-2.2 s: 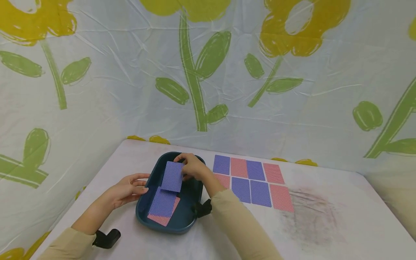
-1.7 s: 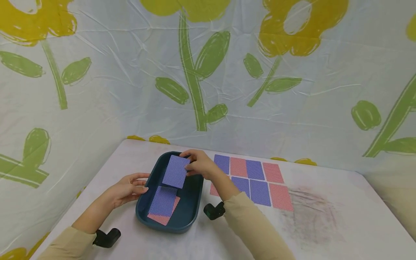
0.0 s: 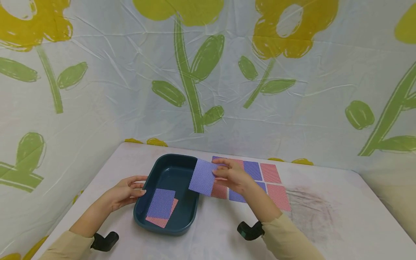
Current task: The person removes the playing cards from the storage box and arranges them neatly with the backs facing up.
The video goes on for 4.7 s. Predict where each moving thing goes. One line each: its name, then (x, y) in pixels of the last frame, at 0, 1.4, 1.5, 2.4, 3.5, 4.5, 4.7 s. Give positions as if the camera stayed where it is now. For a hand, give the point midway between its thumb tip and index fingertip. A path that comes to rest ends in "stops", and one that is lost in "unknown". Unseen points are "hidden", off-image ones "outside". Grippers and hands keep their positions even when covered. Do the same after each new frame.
blue-backed playing card: (203, 178) (214, 208) (214, 210) (213, 213) (210, 211) stops
right hand: (219, 167) (228, 197) (228, 199) (226, 204) (217, 183) (178, 175) (174, 177)

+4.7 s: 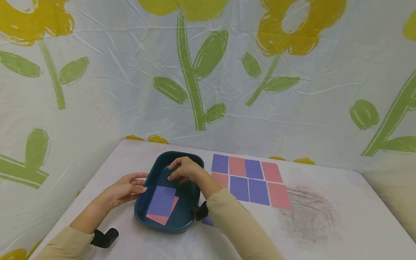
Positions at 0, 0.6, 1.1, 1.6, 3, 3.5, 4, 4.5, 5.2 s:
blue-backed playing card: (161, 201) (161, 200) (163, 192) (166, 181) (168, 169) (177, 168) (188, 170) (204, 179) (225, 196)
right hand: (175, 175) (173, 193) (176, 189) (182, 175) (184, 161) (193, 159) (204, 161) (220, 169) (241, 188)

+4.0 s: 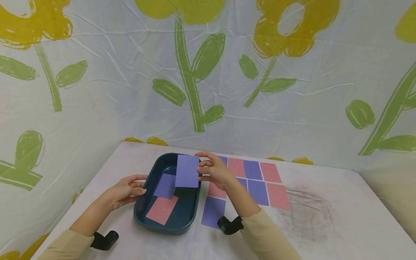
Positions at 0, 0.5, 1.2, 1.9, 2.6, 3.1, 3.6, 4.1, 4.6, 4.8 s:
blue-backed playing card: (187, 171) (204, 180) (225, 197) (238, 211) (239, 217) stops
right hand: (203, 162) (219, 170) (240, 188) (253, 202) (250, 209) (249, 211) (248, 211) (247, 204) (239, 190) (233, 183)

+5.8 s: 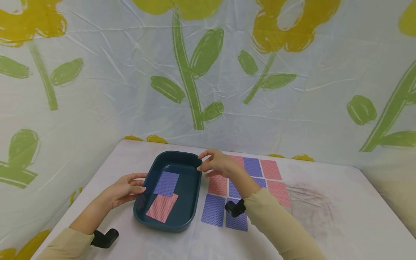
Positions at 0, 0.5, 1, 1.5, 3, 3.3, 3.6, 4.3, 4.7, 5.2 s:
blue-backed playing card: (166, 183) (166, 183) (166, 183) (166, 183) (164, 182) (163, 179) (163, 177) (168, 174) (172, 176) (176, 177)
right hand: (206, 164) (190, 163) (180, 165) (174, 169) (177, 175) (175, 171) (173, 167) (181, 163) (185, 164) (189, 166)

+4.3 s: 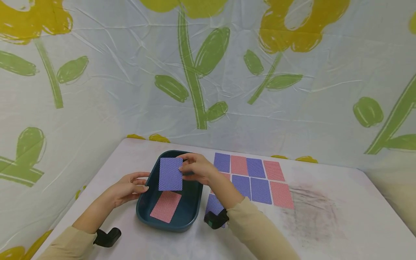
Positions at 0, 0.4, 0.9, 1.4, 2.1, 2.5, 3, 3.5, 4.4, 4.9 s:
blue-backed playing card: (171, 174) (175, 176) (179, 178) (190, 183) (216, 188) (237, 194) (251, 202) (266, 215) (265, 220) (265, 220)
right hand: (184, 163) (189, 165) (193, 166) (204, 171) (231, 177) (249, 183) (264, 191) (278, 203) (274, 210) (273, 211)

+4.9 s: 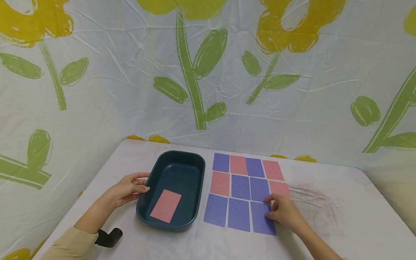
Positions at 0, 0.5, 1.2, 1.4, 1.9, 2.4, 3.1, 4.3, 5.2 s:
red-backed playing card: (166, 206) (166, 206) (166, 206) (166, 206) (166, 206) (164, 207) (163, 208) (164, 204) (186, 190)
right hand: (272, 210) (260, 195) (218, 176) (206, 177) (181, 189) (177, 204) (176, 207) (175, 193) (197, 178)

